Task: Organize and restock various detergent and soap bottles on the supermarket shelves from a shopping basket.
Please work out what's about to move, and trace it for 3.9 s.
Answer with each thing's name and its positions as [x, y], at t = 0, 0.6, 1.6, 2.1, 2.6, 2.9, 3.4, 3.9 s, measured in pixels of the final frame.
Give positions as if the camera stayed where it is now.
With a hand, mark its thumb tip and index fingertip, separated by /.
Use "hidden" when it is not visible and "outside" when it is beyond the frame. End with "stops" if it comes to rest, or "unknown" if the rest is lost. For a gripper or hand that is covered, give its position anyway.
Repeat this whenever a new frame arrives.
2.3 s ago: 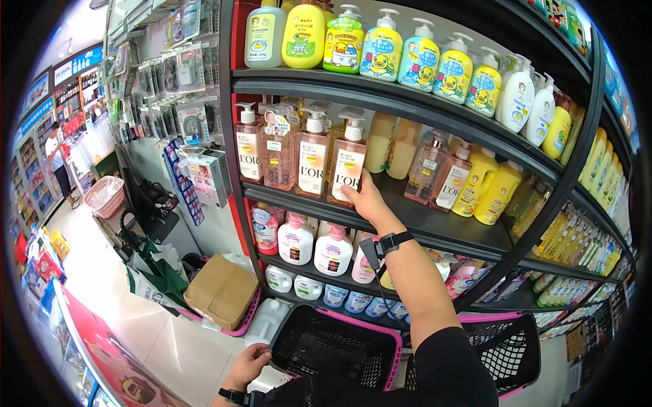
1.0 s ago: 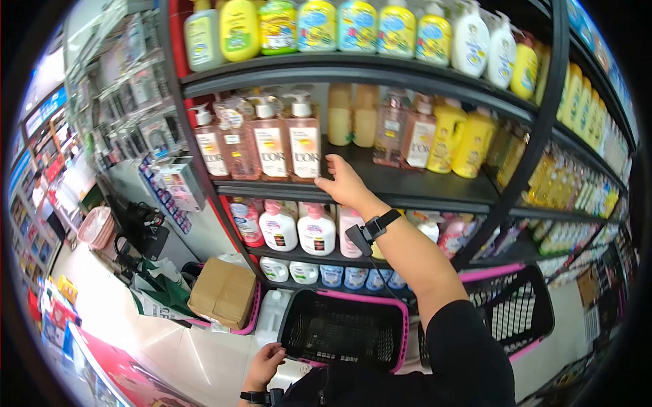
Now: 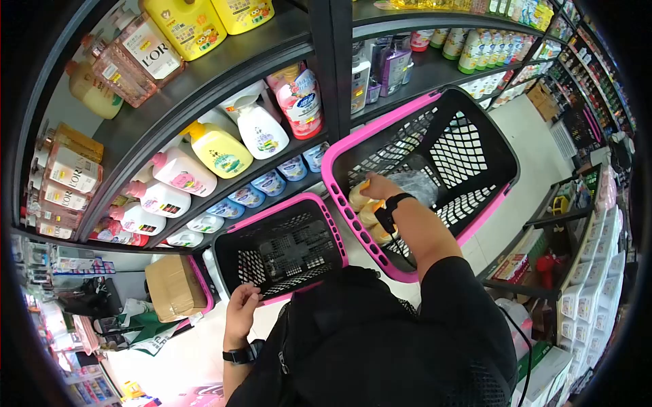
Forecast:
cream bottle with orange top: [360, 194] [358, 197] [407, 163] [297, 210] [201, 227] [170, 229] [55, 175] [50, 124]
left hand: [254, 295]/[254, 285] [253, 306]/[250, 297] [336, 243]/[314, 193] [311, 264]/[303, 199] [256, 267]/[242, 205] [237, 267]/[218, 205] [137, 188]/[121, 153] [121, 125]/[113, 105]
right hand: [363, 194]/[367, 179] [356, 191]/[366, 183] [434, 131]/[455, 119] [251, 140]/[283, 82] [153, 141]/[201, 107] [147, 131]/[164, 81] [126, 96]/[125, 90] [110, 52]/[113, 61]

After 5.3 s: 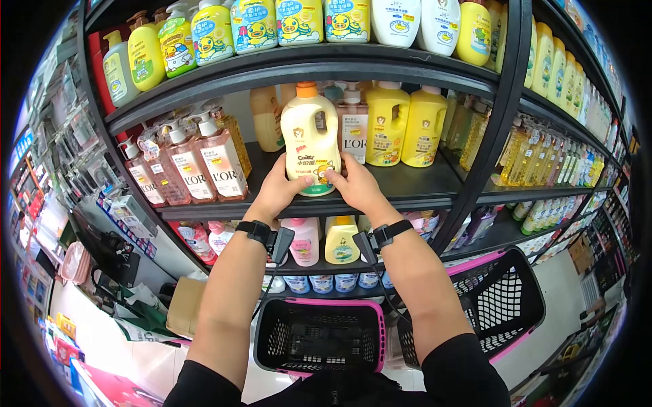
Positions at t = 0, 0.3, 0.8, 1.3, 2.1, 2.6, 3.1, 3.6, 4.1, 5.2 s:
cream bottle with orange top: [311, 141] [318, 146] [393, 175] stops
cream bottle with orange top: [432, 332] [432, 332] [432, 332] [423, 333] [441, 322] [481, 315] [453, 269] [402, 163] [379, 143] [373, 140]
left hand: [312, 177]/[302, 156] [312, 177]/[306, 155] [304, 268]/[292, 252] [269, 392]/[265, 398] [328, 344]/[324, 341] [457, 341]/[466, 296] [442, 307]/[440, 257] [401, 177]/[384, 163] [376, 189]/[356, 172] [371, 185]/[352, 171]
right hand: [327, 173]/[336, 160] [350, 172]/[355, 167] [449, 309]/[452, 310] [427, 334]/[426, 322] [448, 320]/[455, 316] [506, 311]/[512, 301] [465, 282]/[468, 241] [425, 140]/[410, 145] [400, 123]/[392, 129] [382, 171]/[388, 146]

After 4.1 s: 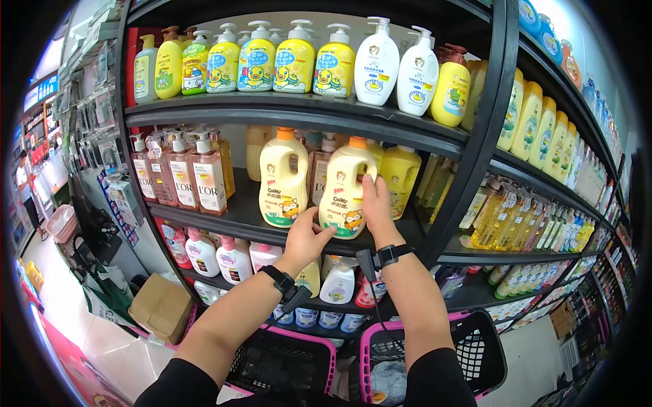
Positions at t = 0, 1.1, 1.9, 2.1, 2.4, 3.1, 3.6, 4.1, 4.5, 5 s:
cream bottle with orange top: [378, 396] [378, 396] [378, 396] [378, 396] [378, 396] [378, 396] [378, 396] [376, 394] [376, 392] [391, 377]
left hand: [333, 231]/[320, 213] [330, 227]/[317, 212] [296, 215]/[256, 187] [302, 213]/[256, 187] [302, 213]/[257, 189] [297, 218]/[257, 193] [265, 338]/[261, 326] outside [236, 399]/[227, 394] [268, 366]/[263, 354]
right hand: [366, 175]/[360, 180] [341, 216]/[354, 195] [340, 214]/[352, 195] [341, 214]/[352, 195] [341, 213]/[351, 195] [342, 214]/[351, 194] [396, 285]/[403, 277] [375, 403]/[374, 391] [374, 395]/[376, 387] [407, 375]/[412, 366]

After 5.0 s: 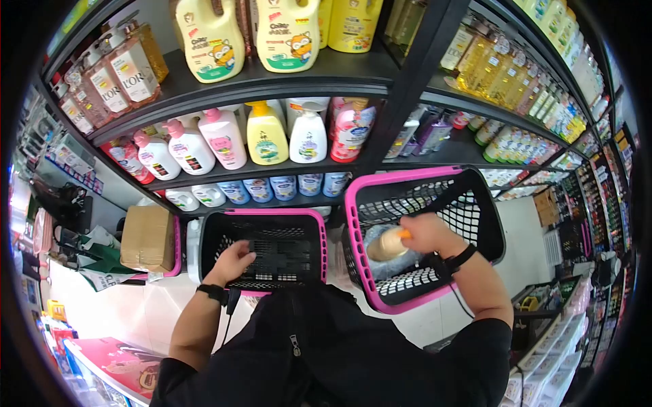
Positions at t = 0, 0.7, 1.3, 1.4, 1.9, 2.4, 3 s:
cream bottle with orange top: [387, 245] [340, 257] [335, 113] [364, 66] [356, 18] [357, 8] [363, 9]
left hand: [253, 257]/[246, 243] [338, 271]/[342, 221] [298, 227]/[286, 190] [282, 239]/[279, 217] [222, 282]/[223, 279] [217, 286]/[220, 284] [216, 284]/[220, 282]
right hand: [405, 241]/[409, 230] [372, 200]/[383, 169] [378, 86]/[367, 91] [398, 51]/[390, 55] [387, 3]/[382, 12] outside [381, 2]/[381, 1]

